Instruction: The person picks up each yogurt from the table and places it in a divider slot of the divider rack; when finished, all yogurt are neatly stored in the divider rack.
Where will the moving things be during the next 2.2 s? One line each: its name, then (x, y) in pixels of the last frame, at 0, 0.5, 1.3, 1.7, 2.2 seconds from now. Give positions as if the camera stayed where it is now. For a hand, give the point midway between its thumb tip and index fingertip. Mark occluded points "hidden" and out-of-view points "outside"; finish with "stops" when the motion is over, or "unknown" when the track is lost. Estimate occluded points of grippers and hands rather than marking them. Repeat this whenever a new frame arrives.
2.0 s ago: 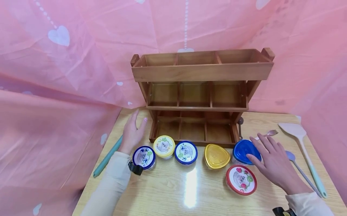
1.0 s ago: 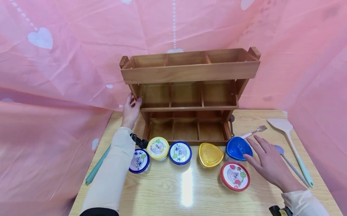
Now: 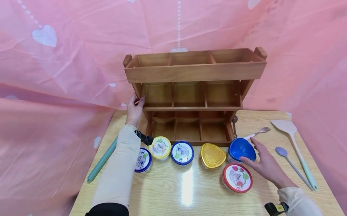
triangular yogurt cup with blue lid: (242, 151) (242, 150) (246, 147) (241, 137) (225, 127)
right hand: (251, 147) (249, 148) (254, 144) (249, 134) (233, 123)

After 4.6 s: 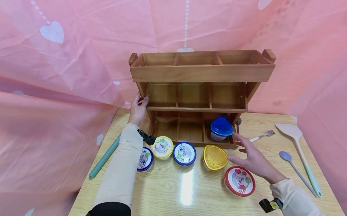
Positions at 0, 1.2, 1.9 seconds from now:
right hand: (236, 145) (218, 156) (217, 156)

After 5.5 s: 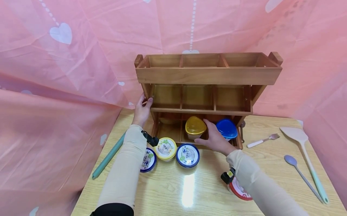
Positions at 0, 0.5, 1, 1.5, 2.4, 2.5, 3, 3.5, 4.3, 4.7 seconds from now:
round yogurt cup with red-rimmed lid: (240, 187) (240, 187) (240, 187) (240, 187) (244, 184) (244, 184) (244, 185) (246, 177) (224, 156) (206, 149)
right hand: (205, 130) (211, 139) (231, 157) (248, 171) (252, 185) (252, 185) (252, 185) (254, 177) (231, 156) (213, 148)

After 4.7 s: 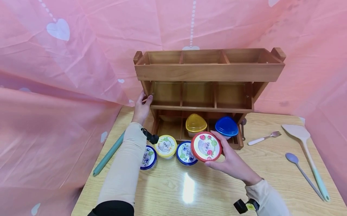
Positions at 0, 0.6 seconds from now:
round yogurt cup with red-rimmed lid: (206, 147) (185, 131)
right hand: (213, 146) (192, 131)

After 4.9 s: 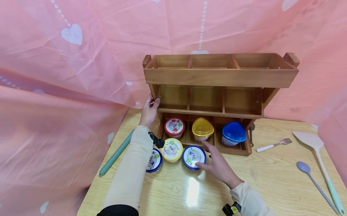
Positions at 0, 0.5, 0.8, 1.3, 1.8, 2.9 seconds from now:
round yogurt cup with blue-rimmed lid: (194, 157) (194, 157) (194, 157) (194, 158) (200, 158) (223, 147)
right hand: (204, 152) (206, 159) (203, 158) (201, 158) (207, 159) (228, 147)

